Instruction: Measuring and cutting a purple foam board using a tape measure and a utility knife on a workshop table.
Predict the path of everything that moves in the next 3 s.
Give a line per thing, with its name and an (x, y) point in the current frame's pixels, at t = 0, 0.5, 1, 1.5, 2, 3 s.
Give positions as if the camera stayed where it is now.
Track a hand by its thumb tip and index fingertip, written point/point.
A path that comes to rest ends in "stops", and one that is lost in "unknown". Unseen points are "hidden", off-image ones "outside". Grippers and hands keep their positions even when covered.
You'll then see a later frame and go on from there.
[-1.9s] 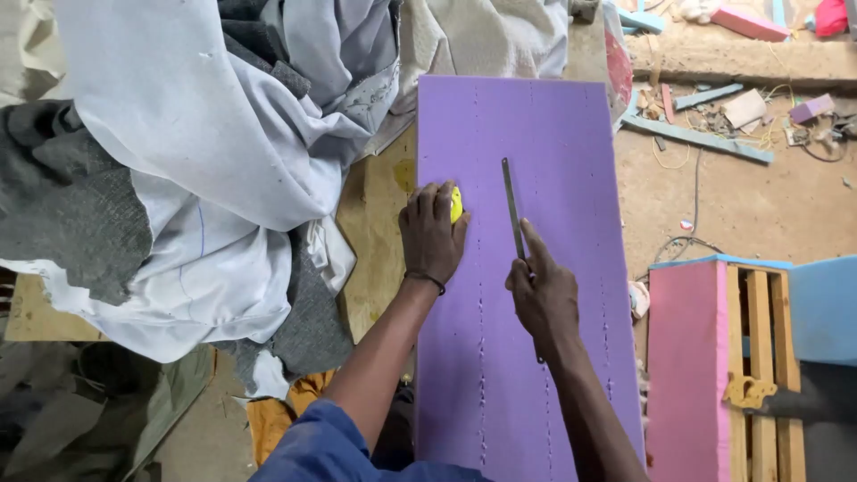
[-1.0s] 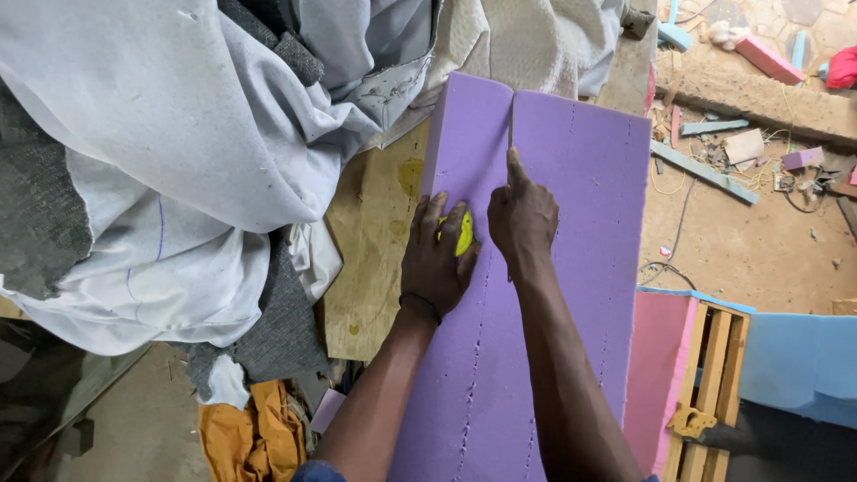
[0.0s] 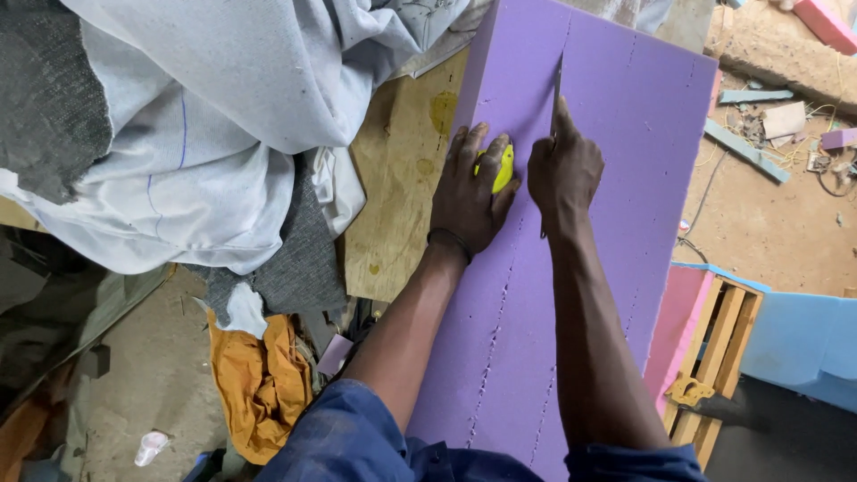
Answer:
yellow tape measure: (499, 167) (500, 167) (499, 164) (502, 163) (501, 167) (495, 248)
thin metal cutting blade: (553, 127) (533, 224) (530, 227) (526, 242) (504, 335) (503, 340)
left hand: (522, 177)/(504, 136) (522, 175)/(505, 135) (519, 174)/(501, 134) (519, 172)/(504, 136) (519, 177)/(501, 140) (512, 260)/(496, 224)
right hand: (549, 143)/(559, 98) (530, 245)/(536, 196) (532, 234)/(533, 184) (528, 261)/(532, 209) (503, 359)/(509, 307) (509, 336)/(509, 280)

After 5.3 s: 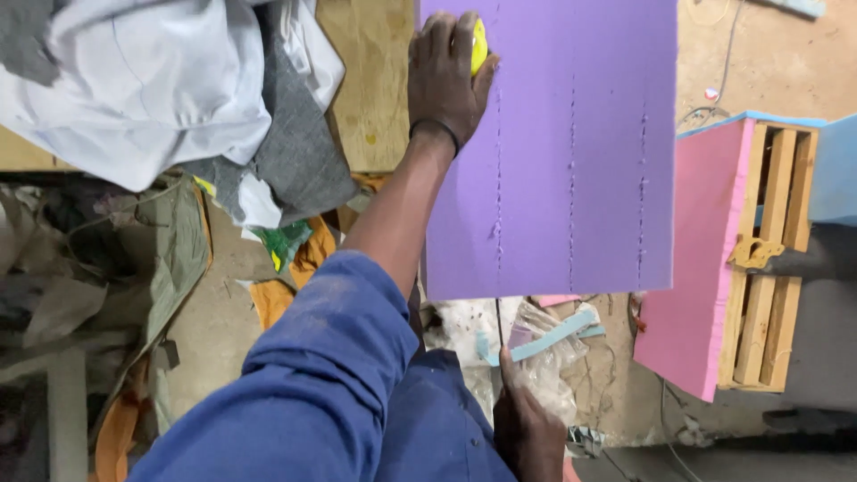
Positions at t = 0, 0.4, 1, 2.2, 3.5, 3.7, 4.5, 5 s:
yellow tape measure: (477, 47) (480, 42) (475, 45) (476, 39) (506, 44) stops
thin metal cutting blade: (503, 351) (530, 183) outside outside (587, 43) (579, 8) (581, 102) (581, 191)
left hand: (497, 53)/(473, 13) (503, 57)/(476, 9) (499, 54)/(470, 10) (498, 44)/(473, 6) (525, 52)/(495, 11) (522, 54)/(494, 14) (518, 56)/(493, 17) (520, 51)/(491, 9)

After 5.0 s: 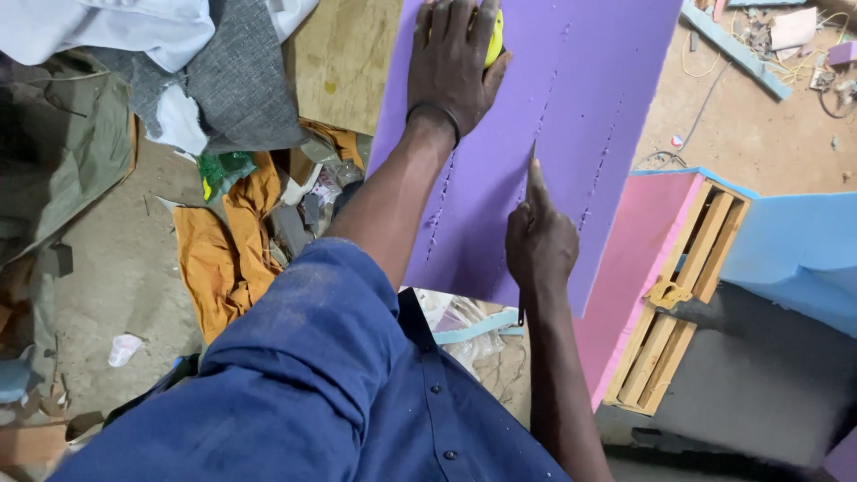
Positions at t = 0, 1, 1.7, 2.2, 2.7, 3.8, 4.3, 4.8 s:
yellow tape measure: (494, 36) hidden hidden (480, 54) (489, 38) stops
thin metal cutting blade: (529, 214) (499, 316) (491, 313) (471, 347) (567, 280) outside outside (638, 48)
right hand: (530, 207)/(538, 159) (498, 305)/(510, 266) (489, 285)/(506, 254) (460, 380)/(474, 350) (547, 310)/(575, 284) outside outside (638, 45)/outside

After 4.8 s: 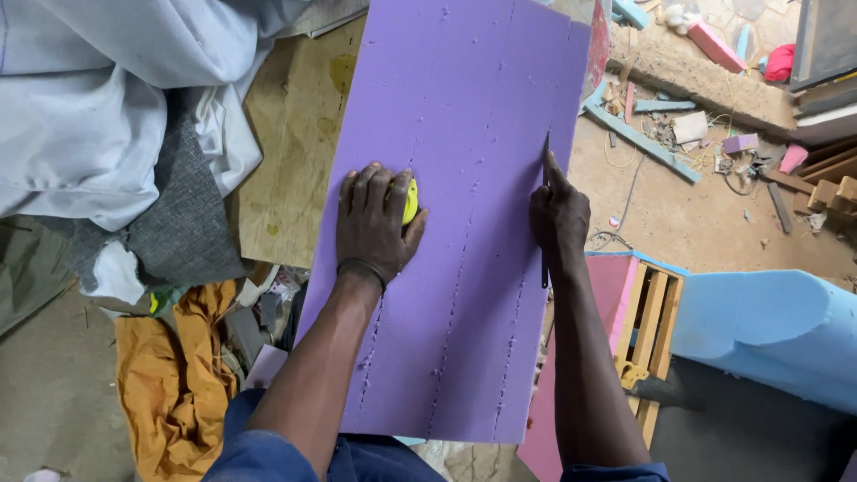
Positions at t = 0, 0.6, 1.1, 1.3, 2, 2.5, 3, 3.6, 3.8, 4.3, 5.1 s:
yellow tape measure: (408, 201) (413, 200) (413, 200) (413, 201) (408, 207) (406, 209) (428, 188) (473, 227) (473, 225) (473, 221) (468, 220)
thin metal cutting blade: (545, 194) (538, 257) (530, 315) (524, 338) (498, 428) outside outside (553, 178) (560, 111) (549, 138) (494, 443)
left hand: (427, 207)/(407, 172) (430, 207)/(409, 174) (428, 210)/(410, 173) (429, 210)/(410, 175) (427, 207)/(400, 174) (422, 208)/(399, 183) (447, 194)/(419, 166) (486, 235)/(476, 200) (488, 232)/(476, 196) (486, 229)/(476, 193) (482, 229)/(469, 195)
right hand: (544, 192)/(547, 154) (539, 250)/(541, 210) (533, 304)/(536, 262) (526, 330)/(531, 288) (494, 437)/(506, 407) outside/(493, 468) outside (543, 208)/(551, 168) (548, 134)/(556, 96) (546, 114)/(549, 84) (489, 444)/(498, 405)

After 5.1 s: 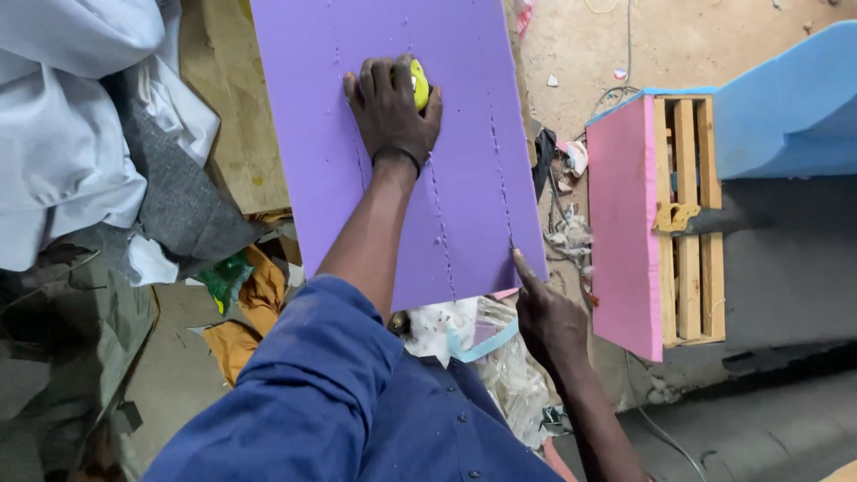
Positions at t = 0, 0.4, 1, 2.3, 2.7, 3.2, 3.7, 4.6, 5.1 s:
purple foam block: (395, 74) (392, 63) (401, 92) (397, 101) (398, 100) (400, 96) (427, 304) (501, 214) outside
yellow tape measure: (418, 86) (410, 85) (355, 252) (316, 285) (304, 309) (310, 323) (133, 417) outside outside
thin metal cutting blade: (526, 288) (535, 350) (555, 307) (568, 300) (549, 288) (546, 303) (733, 373) (847, 166) outside
left hand: (436, 90)/(406, 58) (435, 95)/(406, 62) (384, 256)/(355, 234) (347, 291)/(317, 272) (346, 312)/(315, 294) (343, 330)/(315, 307) (189, 449)/(183, 343) outside/(14, 192) outside
right hand: (523, 292)/(518, 253) (537, 375)/(534, 333) (548, 293)/(540, 280) (545, 291)/(552, 288) (512, 297)/(541, 273) (515, 281)/(538, 261) (694, 351)/(724, 307) (611, 138)/(667, 81) outside

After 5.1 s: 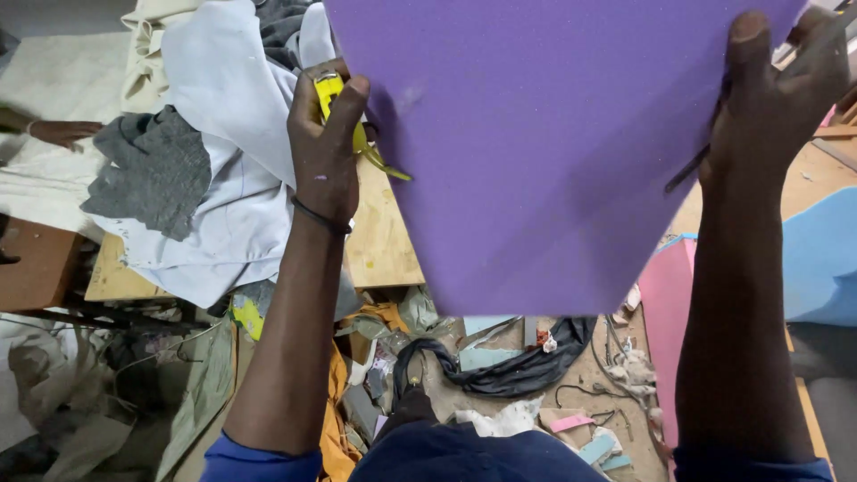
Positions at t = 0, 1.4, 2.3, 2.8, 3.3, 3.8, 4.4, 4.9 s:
purple foam block: (549, 134) (489, 137) (479, 173) stops
yellow tape measure: (335, 104) (442, 309) (452, 340) (446, 322) (428, 329) (433, 329) (439, 317) (444, 315)
thin metal cutting blade: (743, 114) (531, 333) (503, 309) (518, 307) (540, 282) (539, 280) (521, 281) (523, 278)
left hand: (361, 82)/(350, 71) (452, 284)/(447, 290) (473, 308)/(477, 319) (470, 321)/(462, 318) (445, 314)/(444, 319) (447, 316)/(446, 318) (450, 312)/(454, 313) (453, 313)/(456, 316)
right hand: (755, 8)/(772, 42) (497, 316)/(517, 323) (478, 321)/(481, 331) (486, 319)/(495, 314) (512, 292)/(519, 293) (514, 290)/(521, 290) (499, 294)/(506, 293) (504, 293)/(509, 292)

